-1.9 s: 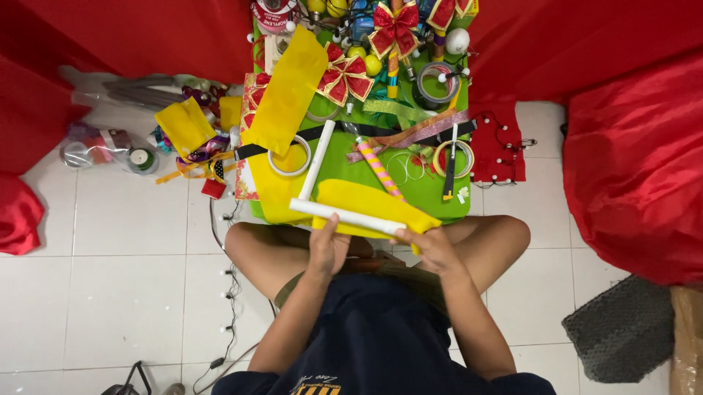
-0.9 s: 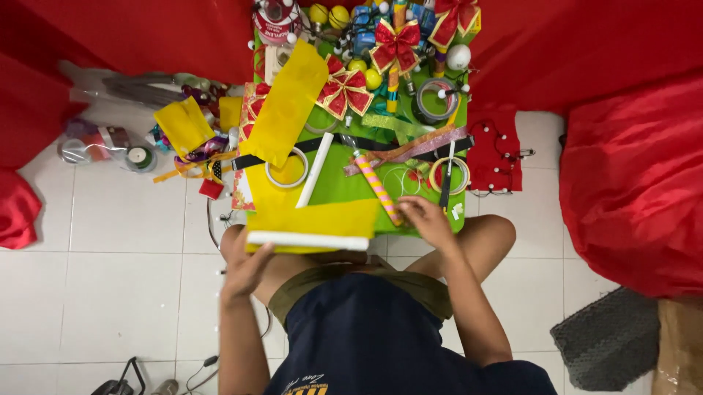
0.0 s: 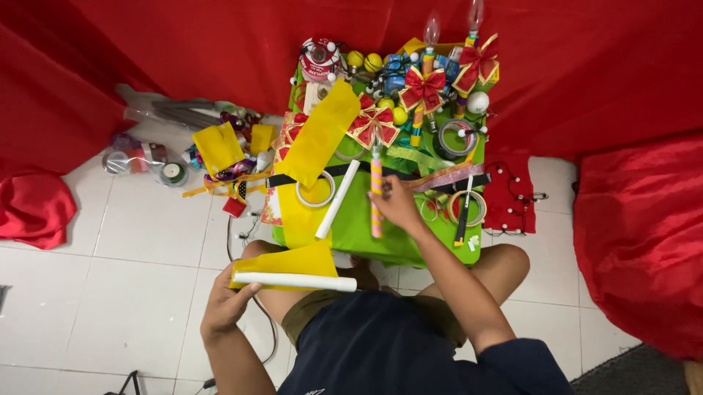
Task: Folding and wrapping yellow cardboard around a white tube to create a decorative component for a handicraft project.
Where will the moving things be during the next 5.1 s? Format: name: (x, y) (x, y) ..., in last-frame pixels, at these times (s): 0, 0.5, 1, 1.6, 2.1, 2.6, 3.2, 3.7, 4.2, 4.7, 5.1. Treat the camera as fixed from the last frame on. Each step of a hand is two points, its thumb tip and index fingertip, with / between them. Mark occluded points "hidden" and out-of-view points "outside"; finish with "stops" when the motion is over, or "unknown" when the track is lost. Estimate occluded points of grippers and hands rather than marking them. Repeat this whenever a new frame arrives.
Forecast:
white tube: (294, 281) (315, 283) (373, 280) (385, 238) stops
yellow cardboard sheet: (290, 264) (306, 267) (366, 257) (393, 226) stops
pink and yellow striped candle with bulb: (377, 194) (358, 181) stops
left hand: (260, 283)/(258, 271) (279, 282)/(281, 269) (333, 259)/(340, 236) (357, 234)/(356, 224) (358, 235)/(350, 229) (358, 241)/(343, 231) (352, 243)/(338, 226) (381, 251)/(385, 238) (380, 247)/(385, 239) stops
right hand: (370, 194)/(378, 186) (352, 180)/(361, 176) (405, 227)/(375, 235) (436, 226)/(438, 206) (432, 222)/(430, 206) (422, 250)/(419, 235) (426, 242)/(423, 233) (425, 243)/(421, 233) (440, 238)/(436, 225) (433, 242)/(426, 233) (414, 250)/(409, 243)

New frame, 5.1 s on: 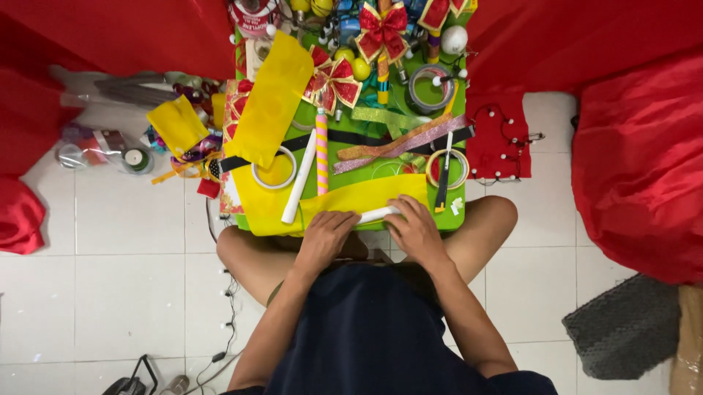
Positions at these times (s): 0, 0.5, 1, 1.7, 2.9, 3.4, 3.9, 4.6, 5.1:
left hand: (352, 224)/(359, 218) (355, 226)/(359, 219) (352, 222)/(357, 216) (354, 224)/(358, 216) (362, 220)/(358, 220) (362, 220)/(358, 220) (361, 220)/(358, 221) (360, 225)/(358, 224) (325, 228)/(330, 215)
right hand: (391, 225)/(385, 219) (391, 222)/(390, 220) (389, 218)/(389, 221) (383, 219)/(386, 220) (422, 212)/(417, 201) (413, 212)/(418, 212) (396, 222)/(389, 203) (409, 224)/(406, 216) (408, 227)/(404, 216)

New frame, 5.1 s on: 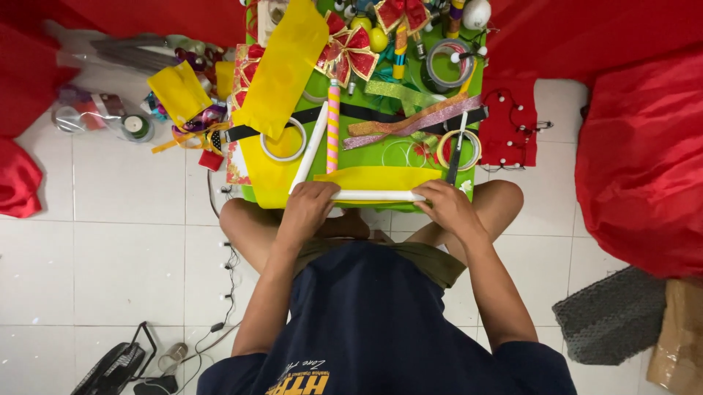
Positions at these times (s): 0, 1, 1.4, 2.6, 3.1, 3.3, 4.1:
left hand: (332, 201)/(338, 187) (341, 202)/(342, 193) (340, 203)/(343, 193) (336, 204)/(342, 188) (336, 203)/(340, 193) (336, 204)/(341, 193) (388, 211)/(389, 191)
right hand: (416, 204)/(413, 193) (420, 204)/(415, 194) (449, 203)/(441, 185) (397, 209)/(389, 193) (397, 208)/(391, 196) (404, 206)/(400, 195) (407, 205)/(402, 197)

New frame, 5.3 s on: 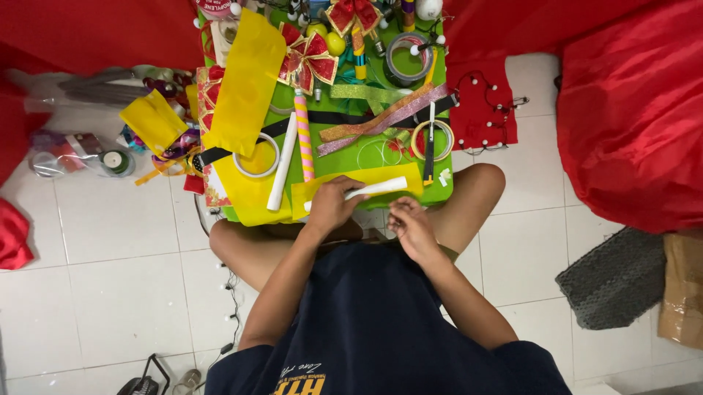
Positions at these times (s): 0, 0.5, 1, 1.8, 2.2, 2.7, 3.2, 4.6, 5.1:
white tube: (356, 194) (355, 198) (349, 202) (347, 211) (347, 215) (341, 225) (326, 245) (360, 197) (324, 213)
yellow cardboard sheet: (365, 182) (365, 185) (290, 209) (284, 224) (282, 228) (355, 230) (341, 251) (344, 206) (310, 188)
left hand: (365, 195)/(365, 187) (365, 203)/(365, 192) (362, 207)/(363, 197) (358, 218)/(358, 207) (355, 221)/(356, 211) (348, 232)/(351, 222) (331, 252)/(333, 242) (363, 257)/(362, 247) (336, 231)/(331, 216)
right hand: (391, 210)/(399, 201) (393, 194)/(400, 182) (377, 215)/(383, 192) (368, 217)/(366, 206) (368, 221)/(365, 212) (366, 232)/(358, 223) (355, 253)/(342, 242) (378, 239)/(379, 215) (349, 251)/(352, 233)

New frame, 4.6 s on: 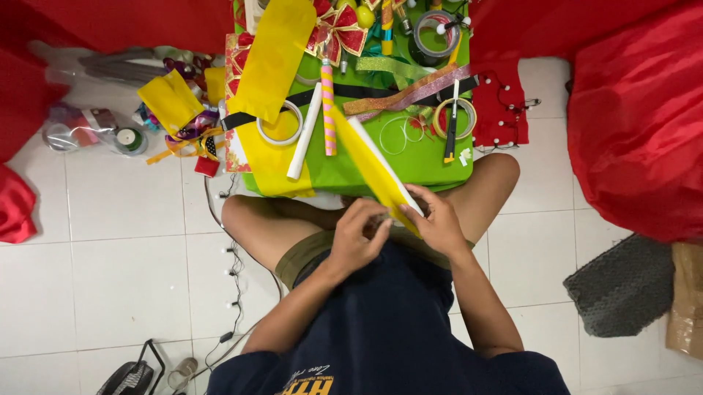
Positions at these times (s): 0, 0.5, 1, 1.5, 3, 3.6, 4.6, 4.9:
white tube: (386, 166) (350, 178) (344, 190) (335, 184) (343, 191) (341, 193) (369, 212) (368, 195)
yellow cardboard sheet: (371, 170) (337, 151) (340, 163) (345, 170) (349, 175) (337, 174) (380, 206) (373, 199)
left hand: (390, 220)/(390, 209) (360, 197)/(355, 183) (347, 201)/(344, 187) (334, 192)/(335, 175) (348, 201)/(343, 187) (348, 198)/(340, 187) (375, 228)/(378, 207) (375, 219)/(374, 198)
right hand: (401, 209)/(404, 185) (374, 216)/(379, 196) (385, 219)/(390, 186) (392, 219)/(383, 200) (375, 212)/(372, 196) (380, 208)/(374, 195) (380, 185)/(370, 194) (378, 186)/(369, 193)

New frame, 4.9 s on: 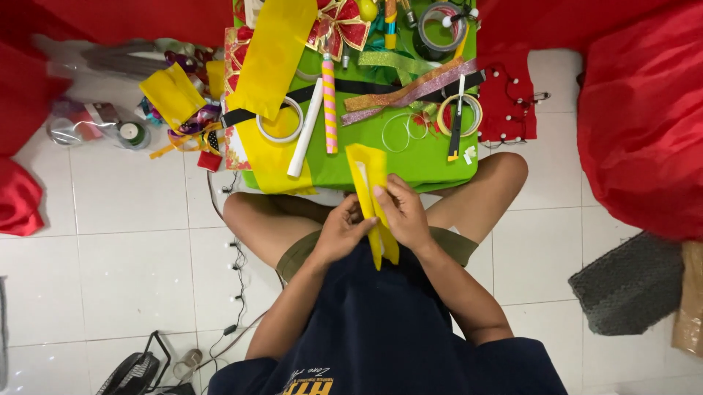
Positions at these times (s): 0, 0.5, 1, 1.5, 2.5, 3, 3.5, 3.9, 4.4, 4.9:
white tube: (368, 195) (334, 193) (329, 197) (322, 200) (306, 185) (308, 183) (310, 181) (299, 189) (305, 191) hidden
yellow cardboard sheet: (373, 200) (334, 179) (324, 181) (321, 188) (326, 195) (331, 189) (331, 189) (329, 196) (327, 198) (325, 183)
left hand: (375, 218)/(375, 198) (348, 204)/(340, 180) (348, 211)/(336, 189) (350, 217)/(334, 199) (359, 217)/(334, 191) (364, 212)/(340, 185) (362, 209)/(337, 183) (361, 221)/(340, 186) (364, 223)/(357, 200) (359, 204)/(352, 187)
right hand: (378, 187)/(368, 194) (368, 223)/(368, 198) (368, 214)/(366, 201) (371, 216)/(368, 210) (357, 226)/(363, 204) (364, 223)/(369, 199) (363, 222)/(370, 191) (367, 224)/(373, 189) (369, 230)/(376, 188) (375, 212)/(374, 186)

